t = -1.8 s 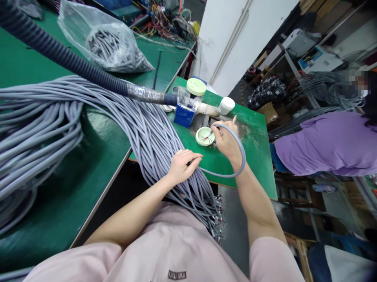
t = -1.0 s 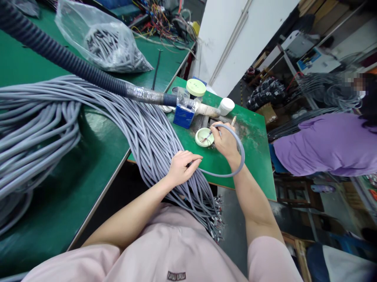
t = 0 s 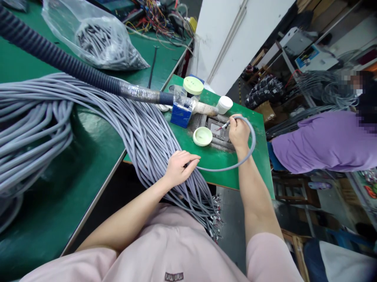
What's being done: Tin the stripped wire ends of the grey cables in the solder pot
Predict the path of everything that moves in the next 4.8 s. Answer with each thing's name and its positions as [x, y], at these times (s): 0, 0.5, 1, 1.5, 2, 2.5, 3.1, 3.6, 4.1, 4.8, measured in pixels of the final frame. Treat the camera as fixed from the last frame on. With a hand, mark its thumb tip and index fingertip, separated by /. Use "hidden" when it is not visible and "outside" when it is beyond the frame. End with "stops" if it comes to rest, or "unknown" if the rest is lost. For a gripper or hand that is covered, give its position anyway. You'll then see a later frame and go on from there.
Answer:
grey cable with stripped wire ends: [254, 141] [249, 138] [252, 185] [227, 225] [226, 228] [221, 229] [220, 227] [222, 226] [227, 224] [222, 222]
left hand: [198, 160]/[200, 160] [198, 160]/[200, 160] [199, 161]/[202, 161] [219, 183]/[222, 187] [221, 188]/[217, 198] [216, 176]/[219, 181] [217, 177]/[219, 180] [215, 177]/[220, 179] [215, 176]/[220, 177] [219, 178]/[218, 179]
right hand: [233, 117]/[228, 120] [229, 119]/[225, 122] [229, 158]/[224, 150] [217, 207]/[216, 203] [218, 213]/[220, 208] [213, 214]/[213, 207] [213, 213]/[214, 205] [215, 211]/[216, 203] [218, 211]/[221, 201] [216, 207]/[219, 199]

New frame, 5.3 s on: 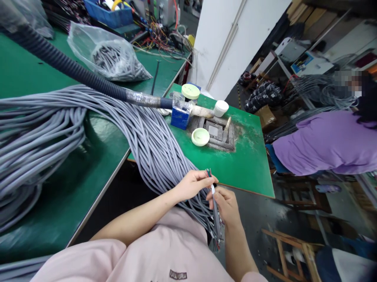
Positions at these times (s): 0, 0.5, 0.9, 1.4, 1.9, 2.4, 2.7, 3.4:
left hand: [218, 180]/[215, 186] [214, 173]/[210, 175] [213, 172]/[208, 175] [213, 170]/[209, 175] [213, 170]/[207, 173] [212, 169]/[203, 174] stops
right hand: [213, 191]/[209, 199] [215, 184]/[208, 195] stops

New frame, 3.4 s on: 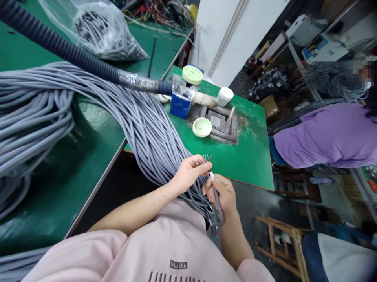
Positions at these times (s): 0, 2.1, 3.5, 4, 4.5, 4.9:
bundle of grey cables: [145, 125] [154, 137] [188, 153] [196, 171] stops
left hand: [216, 163]/[206, 168] [221, 201]/[215, 192] [238, 183]/[226, 189] [235, 190]/[228, 190] [232, 191]/[224, 189] [230, 192]/[222, 190]

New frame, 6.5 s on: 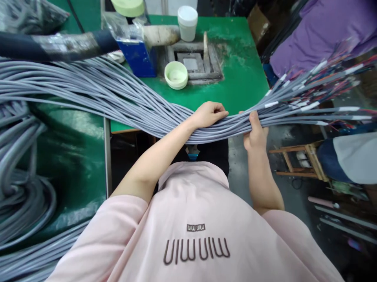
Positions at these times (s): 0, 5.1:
left hand: [227, 113]/[222, 118] [292, 117]/[286, 116]

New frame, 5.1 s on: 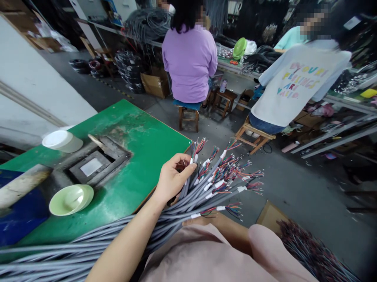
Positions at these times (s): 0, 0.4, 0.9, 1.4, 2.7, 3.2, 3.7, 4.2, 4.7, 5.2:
grey cable with stripped wire ends: [187, 180] [187, 184] [186, 188] [140, 210] [129, 232] [131, 228] [132, 228] [135, 226] [130, 231] [130, 232]
left hand: [195, 164]/[192, 163] [199, 195]/[210, 195] [202, 160]/[199, 161] [127, 185]/[134, 188] [94, 228]/[103, 223] [95, 224]/[102, 224] [113, 230]/[108, 227] [98, 220]/[105, 215] [90, 227]/[99, 219] [91, 222]/[101, 220]

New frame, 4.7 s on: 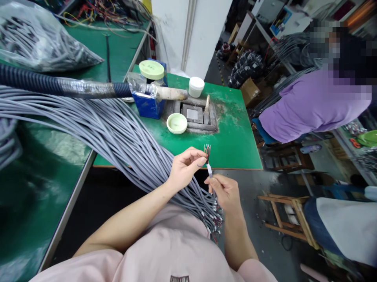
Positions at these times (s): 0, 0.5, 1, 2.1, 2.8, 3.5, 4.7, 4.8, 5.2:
grey cable with stripped wire ends: [212, 184] [211, 184] [211, 184] [219, 183] [210, 154] [205, 148] [210, 141] stops
left hand: [209, 159]/[206, 157] [208, 156]/[205, 158] [209, 158]/[206, 158] [213, 163]/[209, 164] [179, 153]/[181, 153] stops
right hand: [210, 178]/[205, 187] [210, 178]/[205, 189] [209, 178]/[205, 188] [214, 165]/[211, 163] [186, 120]/[195, 126] [178, 122]/[182, 126] [199, 111]/[202, 115] stops

